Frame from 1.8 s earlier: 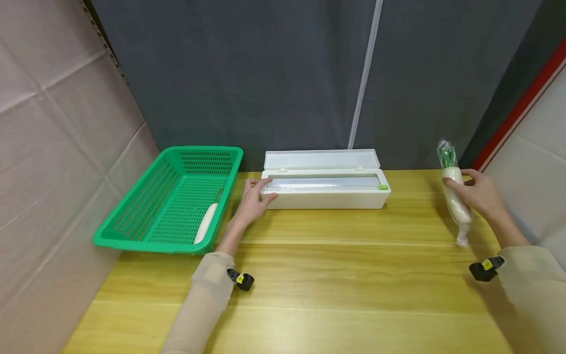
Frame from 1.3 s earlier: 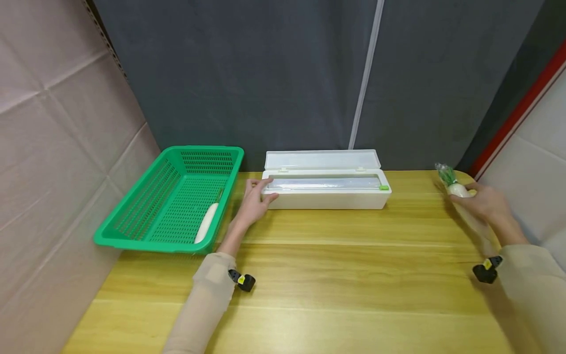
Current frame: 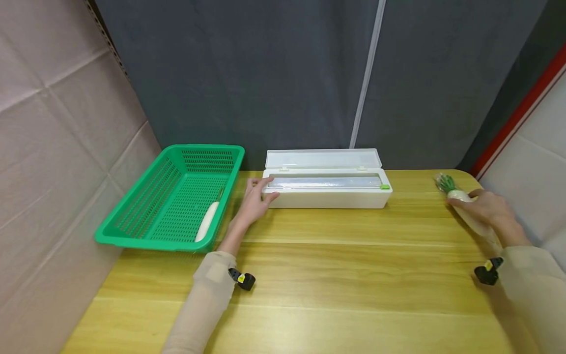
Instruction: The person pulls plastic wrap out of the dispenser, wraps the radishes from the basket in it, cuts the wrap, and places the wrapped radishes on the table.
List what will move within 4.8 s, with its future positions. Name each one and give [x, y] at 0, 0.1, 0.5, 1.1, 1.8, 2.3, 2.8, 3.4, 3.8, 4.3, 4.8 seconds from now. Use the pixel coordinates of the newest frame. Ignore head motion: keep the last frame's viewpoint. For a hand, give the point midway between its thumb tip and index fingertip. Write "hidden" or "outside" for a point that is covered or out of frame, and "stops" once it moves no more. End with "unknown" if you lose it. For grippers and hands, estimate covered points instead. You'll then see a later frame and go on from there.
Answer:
right hand: [469, 199] [469, 198] [468, 191] [443, 180] [406, 179] [383, 179] [380, 184] [379, 188] [379, 186] [379, 186] [380, 177]

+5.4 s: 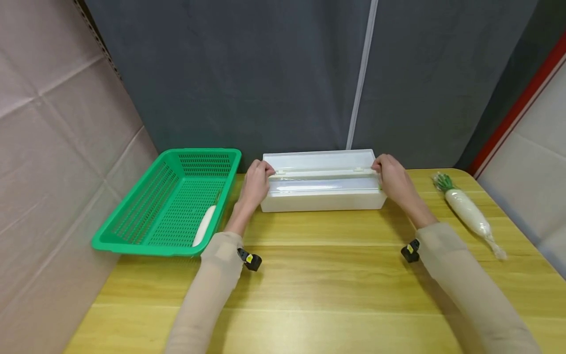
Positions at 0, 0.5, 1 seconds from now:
left hand: [272, 171] [269, 164] [267, 154]
right hand: [378, 168] [380, 162] [386, 153]

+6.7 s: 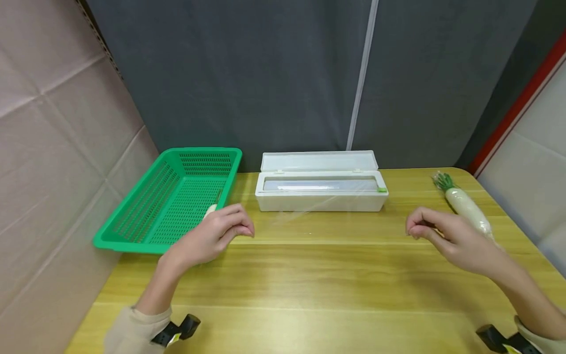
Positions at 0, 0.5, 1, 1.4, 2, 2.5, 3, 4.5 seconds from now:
clear plastic wrap sheet: [326, 211] [323, 226] [321, 229] [321, 234] [322, 236] stops
left hand: [249, 237] [255, 257] [258, 263] [261, 269] [266, 277] [266, 279] [266, 280] [254, 233]
right hand: [413, 234] [397, 255] [383, 265] [383, 273] [380, 277] [381, 279] [377, 273] [378, 275]

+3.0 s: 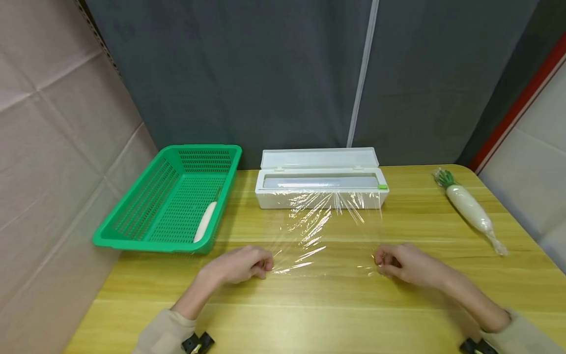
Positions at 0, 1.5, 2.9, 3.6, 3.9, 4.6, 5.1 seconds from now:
left hand: [266, 278] [254, 231] [208, 198] [206, 203] [207, 204] [205, 219] [205, 219]

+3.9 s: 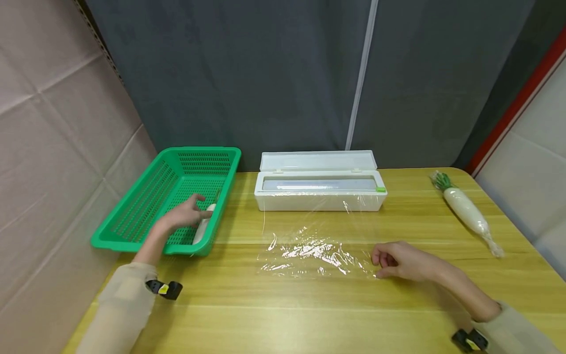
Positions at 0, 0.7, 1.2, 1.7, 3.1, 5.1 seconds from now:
white radish with green top: [206, 219] [206, 219] [206, 217] [207, 209] [228, 188] [321, 226]
left hand: [206, 206] [204, 220] [205, 221] [205, 211] [225, 191] [313, 230]

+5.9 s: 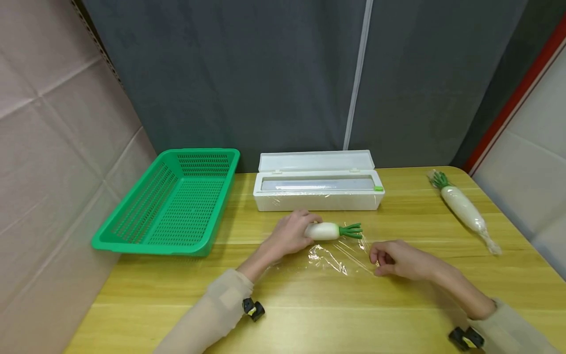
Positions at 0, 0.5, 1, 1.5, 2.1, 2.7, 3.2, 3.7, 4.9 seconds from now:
clear plastic wrap sheet: [320, 243] [320, 243] [320, 243] [320, 243] [320, 243] [320, 243] [321, 245] [321, 244] [320, 230]
left hand: [318, 234] [319, 234] [318, 237] [306, 236] [276, 249] [267, 278] [265, 274] [261, 270] [261, 252]
right hand: [374, 271] [375, 269] [377, 269] [378, 272] [380, 274] [382, 274] [384, 273] [382, 270] [382, 252]

